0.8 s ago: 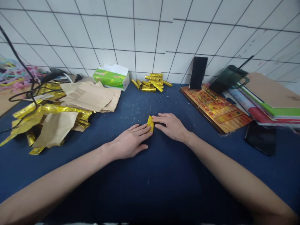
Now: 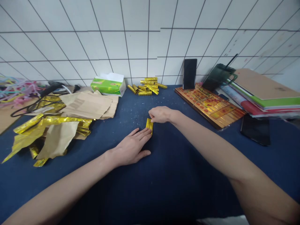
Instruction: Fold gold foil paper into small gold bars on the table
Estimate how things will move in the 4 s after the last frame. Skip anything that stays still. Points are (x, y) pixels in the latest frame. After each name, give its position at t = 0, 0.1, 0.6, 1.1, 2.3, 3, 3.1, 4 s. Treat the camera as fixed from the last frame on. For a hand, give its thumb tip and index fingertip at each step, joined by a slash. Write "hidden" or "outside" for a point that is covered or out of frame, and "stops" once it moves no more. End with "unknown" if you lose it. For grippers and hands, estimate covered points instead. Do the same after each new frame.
left hand: (149, 152)/(154, 135) (150, 153)/(154, 135) (150, 154)/(153, 138) (150, 156)/(155, 137) (150, 155)/(152, 138) (148, 146)/(148, 137) (155, 158)/(155, 132) (147, 149)/(147, 136)
right hand: (152, 121)/(153, 120) (150, 123)/(152, 120) (148, 123)/(153, 119) (152, 145)/(146, 130) (156, 124)/(150, 122) (155, 139)/(154, 134) (157, 138)/(153, 133) (157, 135)/(154, 130)

